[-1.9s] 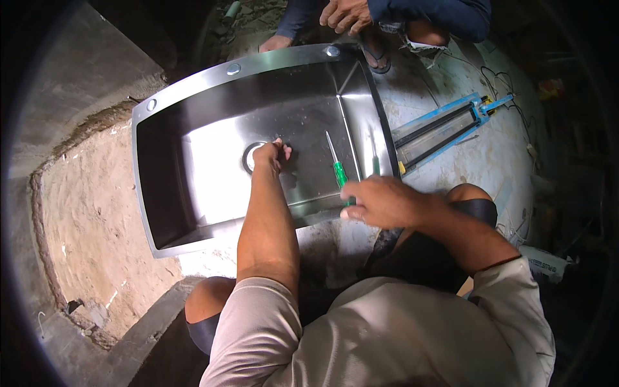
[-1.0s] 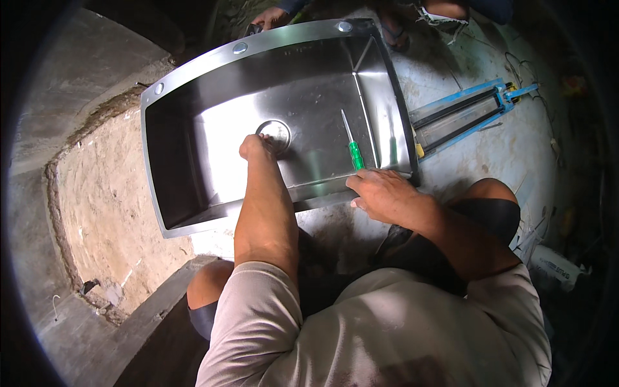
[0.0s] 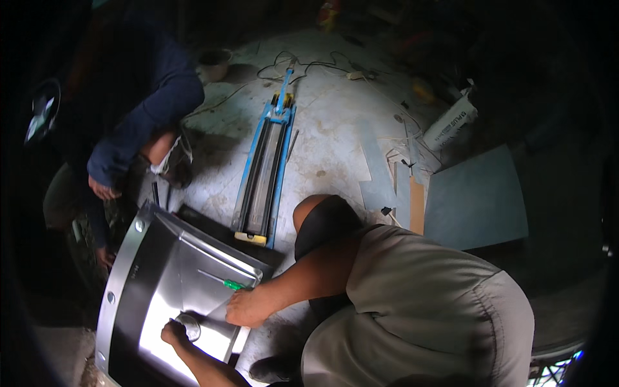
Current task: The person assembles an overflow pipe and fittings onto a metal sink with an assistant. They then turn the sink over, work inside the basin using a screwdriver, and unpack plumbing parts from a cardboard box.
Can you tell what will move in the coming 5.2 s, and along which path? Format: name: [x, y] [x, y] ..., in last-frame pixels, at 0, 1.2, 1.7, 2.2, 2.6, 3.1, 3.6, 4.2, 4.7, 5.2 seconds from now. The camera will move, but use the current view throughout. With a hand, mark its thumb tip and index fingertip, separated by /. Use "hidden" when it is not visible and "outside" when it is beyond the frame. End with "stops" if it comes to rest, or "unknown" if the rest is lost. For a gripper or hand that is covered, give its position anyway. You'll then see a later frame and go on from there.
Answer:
cardboard box: hidden hidden hidden [457, 103] [430, 121] [402, 135] [404, 132] [402, 147] [392, 164] [380, 181]
left hand: [177, 319]/[175, 328] [155, 248]/[154, 256] [173, 204]/[171, 211] [214, 141]/[214, 145] [201, 248]/[202, 249] [184, 281]/[186, 288] [192, 271]/[194, 278] [229, 257]/[223, 262] [225, 265]/[217, 265] [236, 259]/[233, 260]
right hand: [248, 322]/[243, 317] [267, 285]/[277, 276] [282, 240]/[286, 229] [342, 153]/[343, 152] [419, 152]/[426, 132] [392, 165]/[393, 143] [384, 157]/[384, 151] [367, 179]/[365, 175] [353, 208]/[349, 206] [390, 195]/[389, 197]

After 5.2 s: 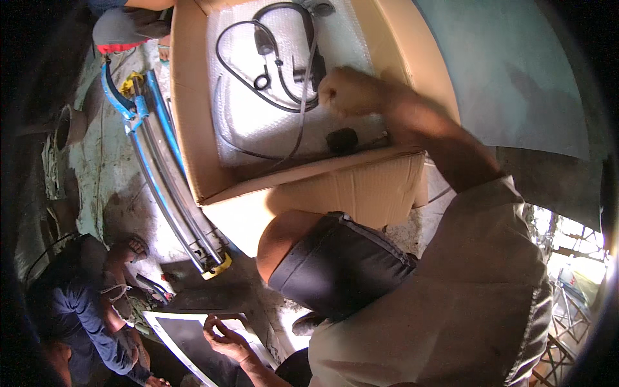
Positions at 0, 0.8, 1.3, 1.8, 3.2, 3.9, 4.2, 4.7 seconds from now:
small black plumbing part: [341, 140] [341, 140] [331, 125] [289, 102] [292, 152] stops
right hand: [328, 108]/[328, 109] [350, 133]/[336, 121] [339, 136]/[333, 126] [295, 103]/[296, 109] [307, 67]/[314, 55] [305, 72]/[315, 46] [272, 88]/[261, 70] [273, 88]/[270, 85]

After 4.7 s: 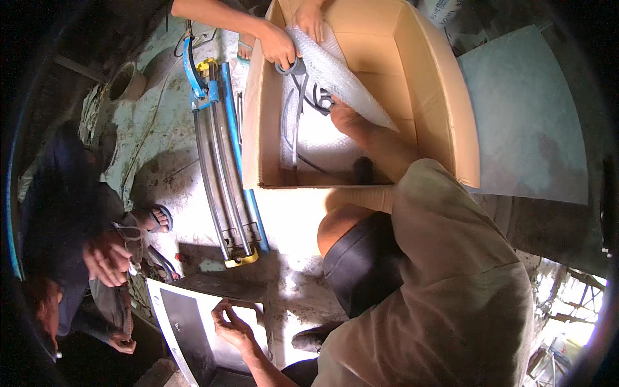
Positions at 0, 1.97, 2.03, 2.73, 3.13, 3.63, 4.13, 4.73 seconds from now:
gray pipe fitting in clear plastic bag: hidden hidden hidden hidden [338, 70] [345, 62] [281, 99] [234, 312]
left hand: [227, 307]/[227, 307] [231, 328]/[230, 324] [236, 331]/[229, 325] [271, 326]/[266, 326] [250, 331]/[253, 330] [248, 315]/[247, 315] [255, 316]/[239, 303] [252, 327]/[222, 299]
right hand: [332, 116]/[330, 113] [328, 84]/[322, 69] [328, 69]/[325, 56] [352, 28]/[353, 29] [345, 54]/[368, 53] [349, 60]/[351, 60] [295, 87]/[280, 93] [251, 307]/[232, 292]

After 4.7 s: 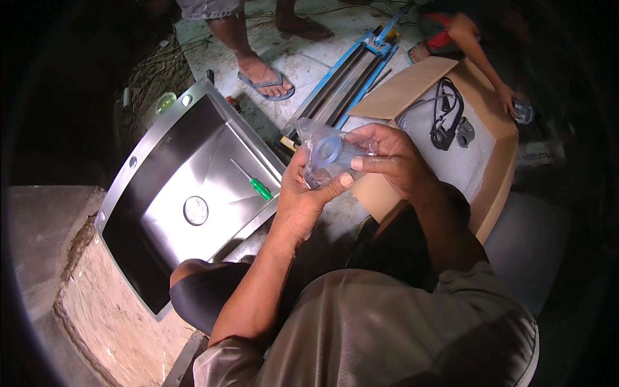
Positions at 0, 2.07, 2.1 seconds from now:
left hand: [355, 176]/[331, 137] [281, 183]/[286, 153] [285, 184]/[290, 154]
right hand: [357, 165]/[346, 141] [453, 140]/[457, 136] [458, 132]/[460, 127]

